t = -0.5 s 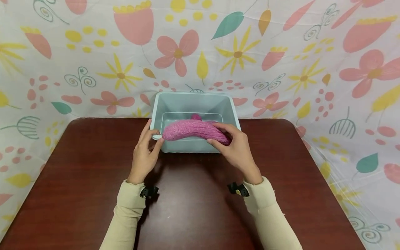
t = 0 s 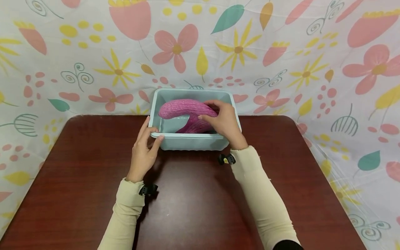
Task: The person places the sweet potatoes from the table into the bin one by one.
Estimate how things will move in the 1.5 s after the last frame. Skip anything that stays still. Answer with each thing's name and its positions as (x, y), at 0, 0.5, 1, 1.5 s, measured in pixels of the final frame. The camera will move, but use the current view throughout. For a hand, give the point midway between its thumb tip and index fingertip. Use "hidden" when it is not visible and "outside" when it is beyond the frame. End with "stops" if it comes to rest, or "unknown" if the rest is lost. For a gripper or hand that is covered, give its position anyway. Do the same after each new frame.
right hand: (208, 110) (202, 105) (202, 101) (203, 109)

